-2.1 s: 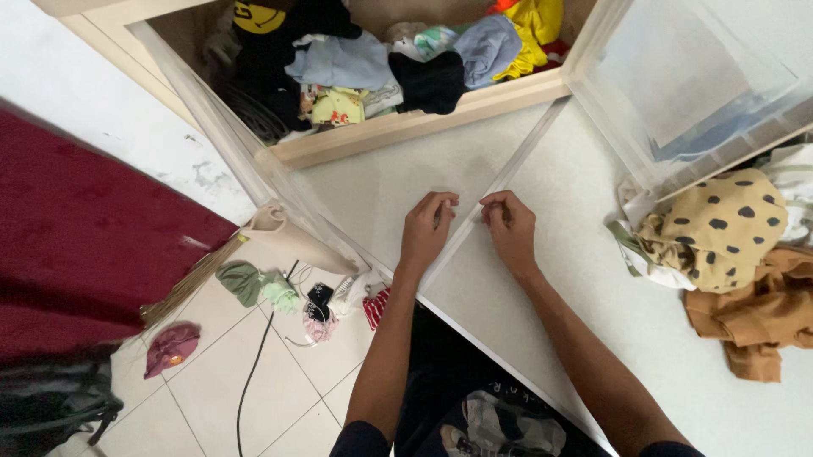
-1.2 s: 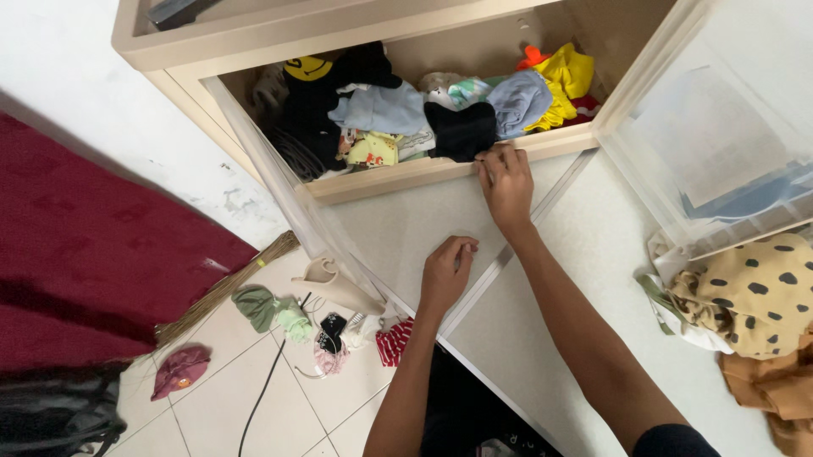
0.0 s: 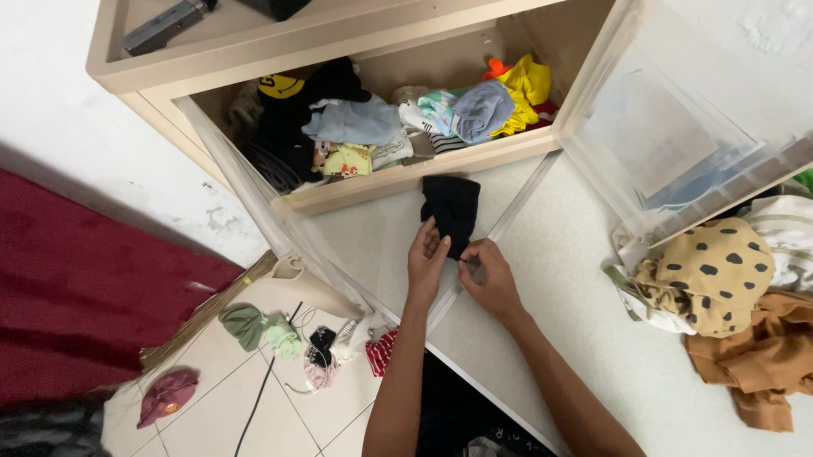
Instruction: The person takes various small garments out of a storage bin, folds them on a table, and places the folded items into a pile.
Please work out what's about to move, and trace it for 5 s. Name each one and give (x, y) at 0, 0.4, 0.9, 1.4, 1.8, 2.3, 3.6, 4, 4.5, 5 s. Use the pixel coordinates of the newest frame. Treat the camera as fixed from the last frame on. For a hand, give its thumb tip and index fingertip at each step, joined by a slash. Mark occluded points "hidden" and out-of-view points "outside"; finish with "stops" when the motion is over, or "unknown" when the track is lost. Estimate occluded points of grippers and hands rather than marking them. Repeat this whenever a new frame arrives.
small black garment: (451, 211) (468, 239) (468, 247) (503, 276) (495, 278) (490, 280) (491, 267) (500, 275) (525, 243) (505, 262)
left hand: (449, 238)/(436, 216) (452, 272)/(475, 250) (451, 243)/(454, 264) (481, 277)/(490, 258) (466, 255)/(467, 253) (484, 249)/(481, 246) (520, 307)/(501, 250) (474, 277)/(479, 259) (463, 242)/(466, 223) (487, 277)/(493, 240)
right hand: (459, 266)/(463, 256) (490, 245)/(496, 217) (494, 247)/(491, 232) (517, 254)/(514, 244) (536, 255)/(537, 242) (501, 291)/(505, 269) (522, 286)/(516, 262) (524, 290)/(524, 271) (595, 247)/(605, 233) (534, 290)/(533, 263)

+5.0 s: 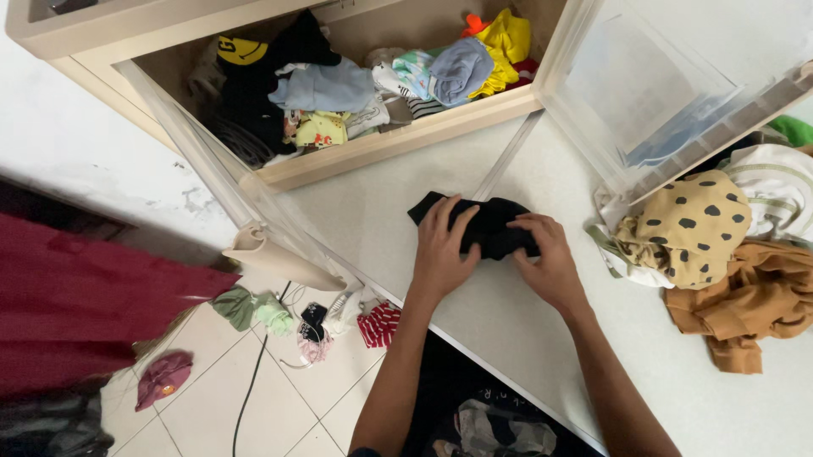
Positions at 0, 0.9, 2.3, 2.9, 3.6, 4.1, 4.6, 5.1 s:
small black garment: (486, 225) (580, 268) (759, 254) (716, 253) stops
left hand: (469, 240)/(472, 203) (562, 261)/(571, 240) (652, 274)/(686, 251) (551, 248)/(556, 244) (473, 247)/(476, 244) (455, 229)/(462, 228) (427, 209)/(432, 207) (424, 207)/(428, 205)
right hand: (517, 251)/(514, 224) (584, 273)/(608, 234) (687, 293)/(752, 266) (565, 253)/(563, 246) (486, 241)/(479, 239) (481, 235)/(479, 231) (450, 169)/(450, 154) (427, 124)/(431, 91)

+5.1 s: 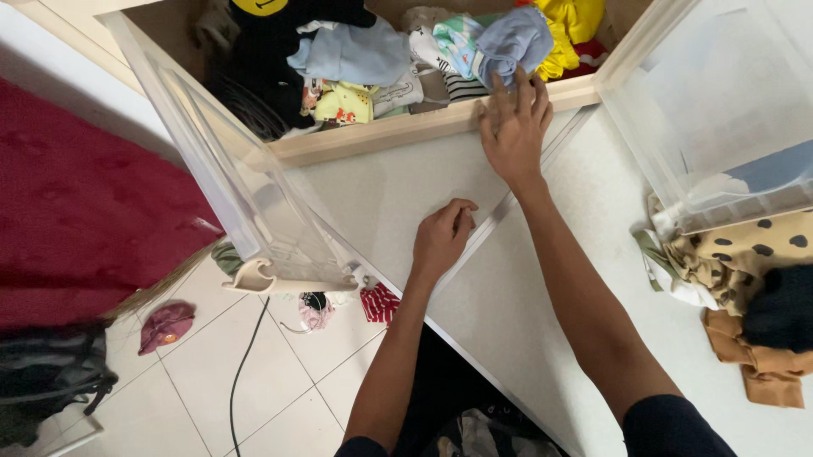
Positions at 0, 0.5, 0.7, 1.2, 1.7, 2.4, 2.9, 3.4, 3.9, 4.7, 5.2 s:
blue baby onesie with white trim: (513, 46) (510, 45) (496, 63) (488, 61) (470, 123) (475, 186) (493, 206) (495, 213) (499, 206) (487, 201) (505, 231)
left hand: (468, 210)/(472, 208) (467, 214)/(472, 210) (466, 212)/(470, 210) (465, 213)/(469, 210) (458, 207)/(461, 195) (461, 217)/(455, 208) (508, 248)/(504, 221) (488, 231)/(483, 226) (491, 244)/(489, 240) (507, 263)/(499, 247) (470, 246)/(460, 230)
right hand: (484, 110)/(496, 72) (501, 132)/(507, 91) (500, 163)/(497, 133) (479, 146)/(483, 103) (490, 187)/(479, 170) (496, 232)/(507, 213) (522, 240)/(519, 227) (516, 248)/(523, 238) (532, 256)/(537, 232) (531, 245)/(527, 236) (565, 267)/(558, 245)

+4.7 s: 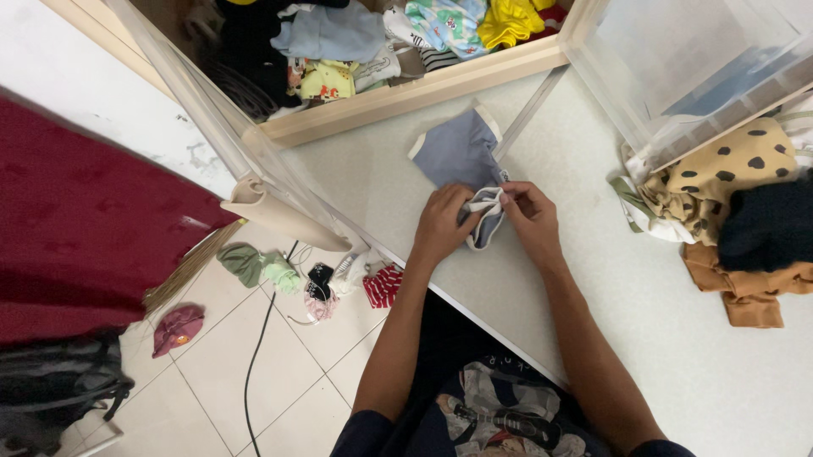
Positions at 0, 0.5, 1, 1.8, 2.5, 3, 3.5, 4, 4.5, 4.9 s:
blue baby onesie with white trim: (465, 168) (484, 193) (490, 192) (488, 200) (483, 195) (485, 192) (490, 213) (512, 206) (519, 215) (558, 223)
left hand: (482, 214)/(473, 200) (446, 202)/(436, 186) (475, 201)/(468, 186) (439, 190)/(428, 179) (460, 213)/(462, 188) (471, 220)/(468, 193) (468, 187)/(472, 176) (473, 191)/(469, 163) (502, 220)/(497, 191) (537, 218)/(542, 199)
right hand: (504, 197)/(500, 189) (538, 214)/(529, 194) (502, 212)/(506, 197) (533, 201)/(534, 192) (486, 237)/(488, 194) (512, 219)/(510, 196) (514, 226)/(517, 183) (519, 214)/(534, 189) (531, 230)/(544, 199) (565, 231)/(585, 203)

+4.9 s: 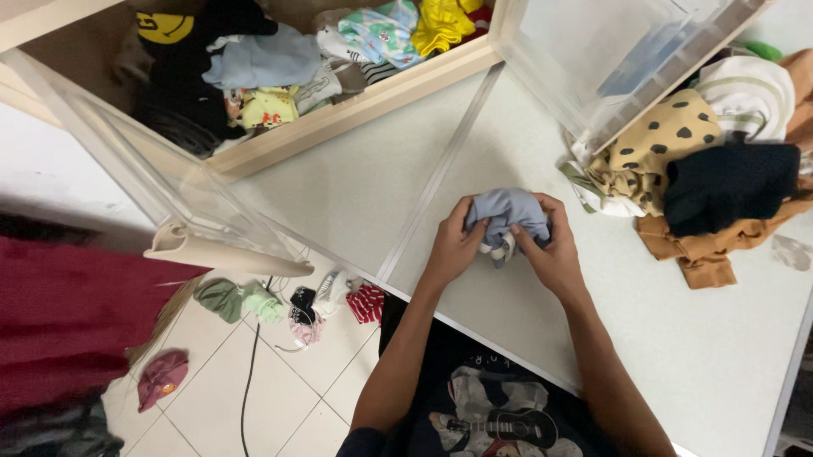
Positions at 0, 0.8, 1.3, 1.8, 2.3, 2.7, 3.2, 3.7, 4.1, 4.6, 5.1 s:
blue baby onesie with white trim: (507, 220) (654, 206) (697, 153) (705, 153) stops
left hand: (485, 218)/(487, 199) (595, 229)/(602, 192) (603, 231)/(629, 203) (592, 226)/(603, 219) (512, 212)/(519, 209) (478, 209)/(485, 204) (471, 210)/(477, 206) (467, 212)/(475, 206) (441, 195)/(450, 190) (416, 176)/(421, 173) (416, 175)/(421, 172)
right hand: (513, 226)/(527, 197) (675, 221)/(720, 205) (688, 194)/(740, 164) (711, 207)/(760, 176) (532, 205)/(523, 204) (505, 196)/(496, 193) (498, 201)/(488, 198) (497, 201)/(487, 197) (485, 194)/(476, 192) (442, 146)/(433, 138) (395, 78)/(397, 50)

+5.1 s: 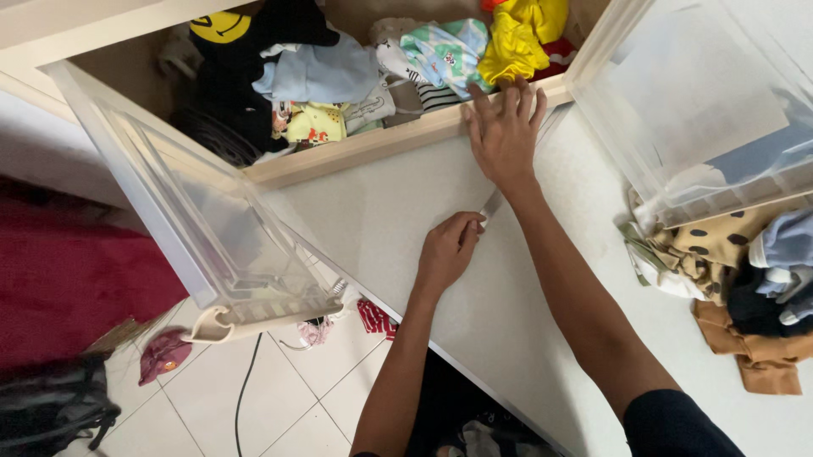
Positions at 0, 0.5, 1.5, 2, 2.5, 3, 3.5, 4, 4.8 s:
yellow garment with orange trim: (522, 38) (519, 40) (487, 123) (485, 154) (501, 195) (498, 213) (510, 233) (505, 243) (473, 260)
left hand: (474, 222)/(479, 218) (472, 221)/(479, 218) (482, 250)/(477, 213) (486, 264)/(489, 238) (485, 280)/(489, 256) (452, 262)/(464, 242) (493, 292)/(480, 277) (499, 288)/(491, 260) (457, 268)/(466, 263)
right hand: (468, 112)/(476, 83) (477, 121)/(487, 83) (485, 259)/(477, 244) (503, 270)/(512, 236) (551, 273)/(547, 252) (556, 267)/(558, 254) (537, 275)/(534, 257) (534, 270)/(532, 268) (521, 288)/(534, 259)

